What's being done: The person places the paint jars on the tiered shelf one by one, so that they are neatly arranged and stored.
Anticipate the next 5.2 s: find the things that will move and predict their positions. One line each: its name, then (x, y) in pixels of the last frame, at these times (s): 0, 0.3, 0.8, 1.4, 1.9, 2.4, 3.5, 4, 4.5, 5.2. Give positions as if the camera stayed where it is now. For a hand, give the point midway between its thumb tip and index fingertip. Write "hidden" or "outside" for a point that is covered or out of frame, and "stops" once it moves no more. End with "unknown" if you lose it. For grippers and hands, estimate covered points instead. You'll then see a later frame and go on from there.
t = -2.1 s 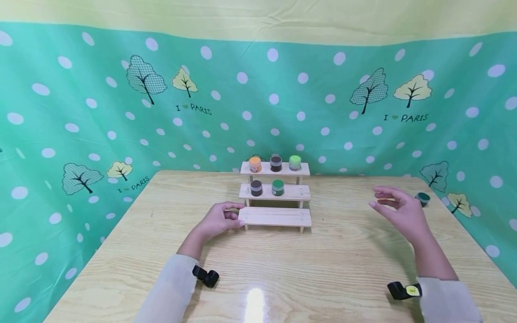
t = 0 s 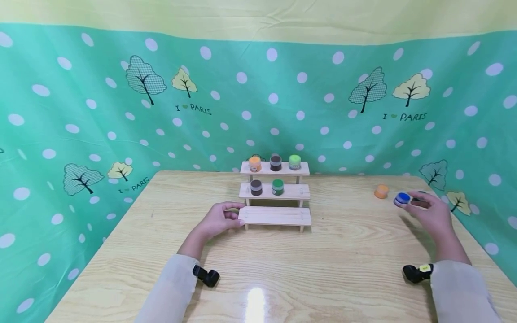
blue paint jar: (402, 199) (402, 199) (402, 199) (402, 199) (401, 198) (398, 195) (375, 193) (362, 196) (340, 195) (321, 193)
right hand: (405, 200) (404, 200) (403, 198) (402, 197) (401, 197) (397, 195) (375, 193) (360, 195) (339, 195) (318, 195)

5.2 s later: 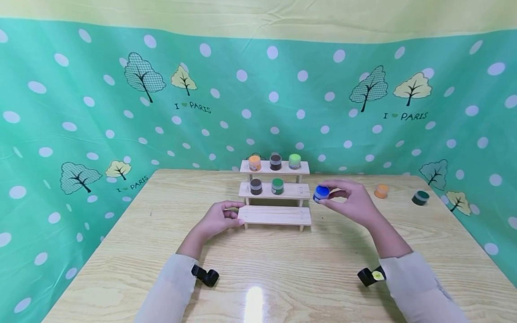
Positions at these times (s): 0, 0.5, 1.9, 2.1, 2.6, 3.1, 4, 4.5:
blue paint jar: (322, 193) (312, 188) (298, 186) stops
right hand: (318, 194) (309, 188) (295, 186) (297, 185) (310, 184) (326, 184) (350, 185) (363, 187)

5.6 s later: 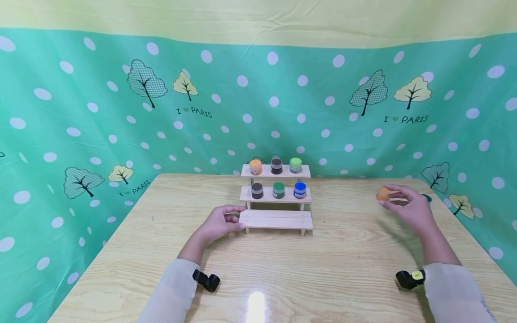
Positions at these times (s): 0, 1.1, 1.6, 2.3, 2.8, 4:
orange paint jar: (383, 194) (383, 194) (384, 194) (383, 193) (380, 194) (359, 195)
right hand: (383, 195) (385, 194) (384, 195) (383, 192) (379, 192) (357, 194)

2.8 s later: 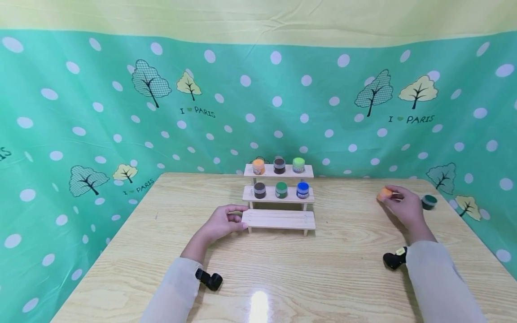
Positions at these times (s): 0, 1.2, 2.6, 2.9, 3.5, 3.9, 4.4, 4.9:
orange paint jar: (385, 195) (363, 195) (327, 207) (317, 210) (296, 214) (283, 215) (273, 216) (271, 217)
right hand: (384, 193) (361, 195) (324, 207) (315, 211) (292, 216) (278, 217) (269, 217) (265, 218)

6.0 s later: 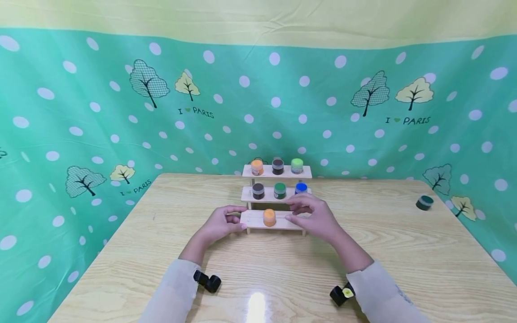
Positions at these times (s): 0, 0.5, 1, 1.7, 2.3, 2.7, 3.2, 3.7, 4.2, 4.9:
right hand: (283, 211) (302, 210) (321, 210) (356, 206) (384, 205) (406, 206) (418, 209) (424, 209) (428, 209) (429, 204)

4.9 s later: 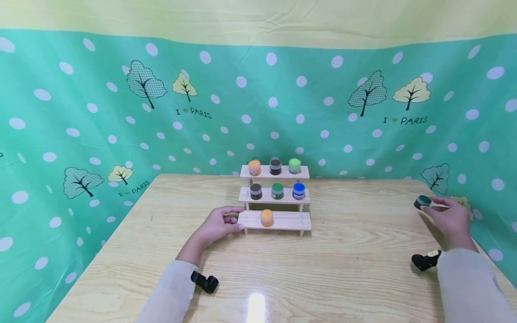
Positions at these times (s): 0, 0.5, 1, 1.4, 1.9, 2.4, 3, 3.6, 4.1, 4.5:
dark green paint jar: (422, 203) (423, 202) (419, 201) (412, 202) (405, 204) (402, 204) (395, 204) (387, 201) (374, 199) (368, 199)
right hand: (427, 203) (426, 201) (424, 200) (416, 200) (407, 202) (404, 204) (398, 202) (391, 200) (378, 199) (371, 199)

